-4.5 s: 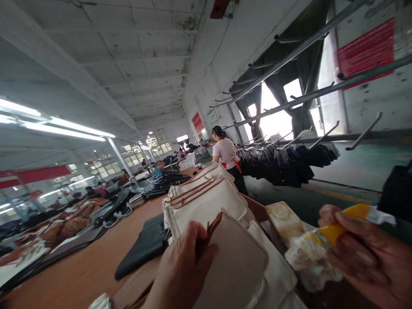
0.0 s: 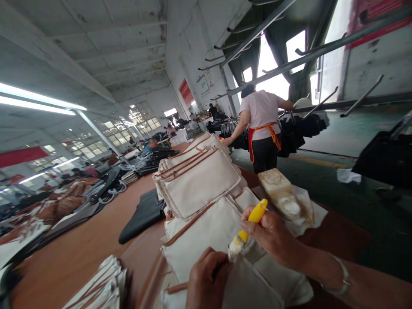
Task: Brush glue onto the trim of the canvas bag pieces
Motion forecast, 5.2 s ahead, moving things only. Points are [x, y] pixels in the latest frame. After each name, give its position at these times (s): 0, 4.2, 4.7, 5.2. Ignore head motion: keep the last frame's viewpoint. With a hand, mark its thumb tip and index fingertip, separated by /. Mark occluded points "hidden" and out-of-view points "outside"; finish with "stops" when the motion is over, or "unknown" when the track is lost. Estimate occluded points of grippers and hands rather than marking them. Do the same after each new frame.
yellow-handled glue brush: [248, 227] [323, 196] [300, 192] [311, 212]
cream canvas bag piece with brown trim: hidden [226, 232] [234, 240] [243, 250]
left hand: [228, 263]/[230, 268] [213, 220]/[210, 226] unknown
right hand: [244, 220]/[249, 224] [330, 187]/[323, 193] [294, 189]/[296, 198] [312, 218]/[302, 213]

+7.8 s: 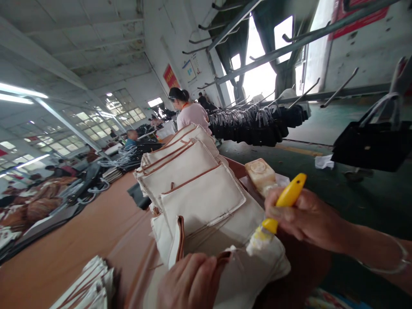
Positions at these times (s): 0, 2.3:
yellow-handled glue brush: [277, 215] [261, 196]
right hand: [271, 211]/[273, 219] [258, 189]/[260, 194]

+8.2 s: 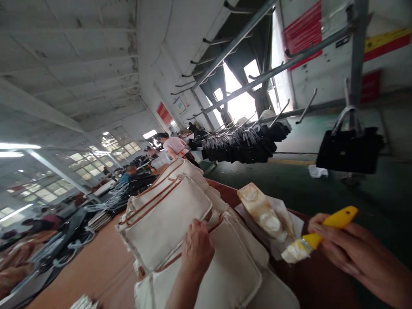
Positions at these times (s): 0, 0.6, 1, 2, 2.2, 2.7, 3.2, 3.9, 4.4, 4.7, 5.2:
yellow-handled glue brush: [319, 235] [278, 214] [291, 235] [273, 225] [268, 223] [236, 239] [246, 228] [246, 242] [252, 222] [278, 220] [323, 190]
cream canvas bag piece with brown trim: [216, 273] [224, 282] [222, 305] outside outside outside outside outside outside outside outside
left hand: [203, 238]/[207, 233] [210, 252]/[212, 256] [207, 273]/[210, 275] [205, 280]/[204, 268] [213, 267]/[213, 264] [221, 275]/[223, 276] [227, 294]/[232, 297] [232, 302]/[233, 303] [227, 307]/outside outside outside
right hand: [316, 225]/[312, 232] [273, 216]/[274, 221] [290, 238]/[283, 239] unknown

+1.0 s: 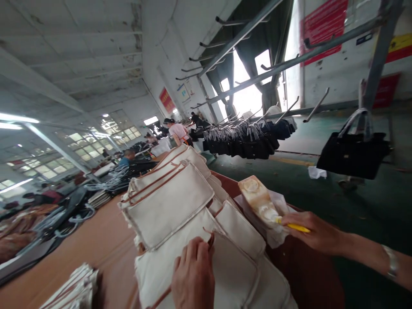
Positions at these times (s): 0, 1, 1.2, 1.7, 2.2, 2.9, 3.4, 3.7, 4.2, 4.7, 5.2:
yellow-handled glue brush: [290, 225] [274, 213] [271, 211] [237, 223] [249, 214] [249, 226] [256, 207] [285, 207] [338, 180] [267, 213] [217, 237]
cream canvas bag piece with brown trim: [219, 279] [215, 292] [218, 288] [223, 291] [228, 307] outside [233, 307] [220, 308] outside outside outside
left hand: [206, 252]/[208, 253] [204, 257]/[202, 247] [211, 247]/[211, 245] [219, 254]/[221, 256] [224, 270]/[228, 274] [228, 277]/[229, 279] [223, 282]/[225, 284] [202, 294]/outside outside [172, 268]/[173, 270] [198, 279]/[198, 283]

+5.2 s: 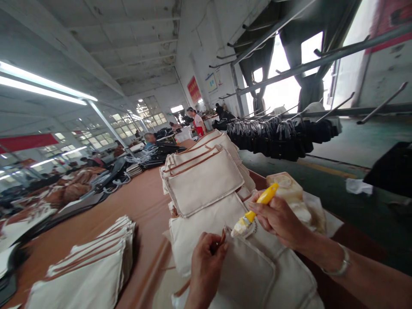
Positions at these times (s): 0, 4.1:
left hand: [227, 244]/[225, 248] [219, 220]/[217, 226]

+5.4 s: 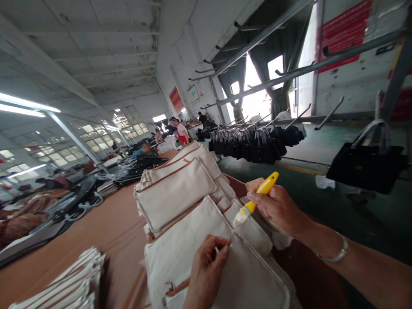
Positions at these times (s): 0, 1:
yellow-handled glue brush: [256, 200] [260, 236]
right hand: [245, 197]/[248, 203] [252, 231]/[256, 230]

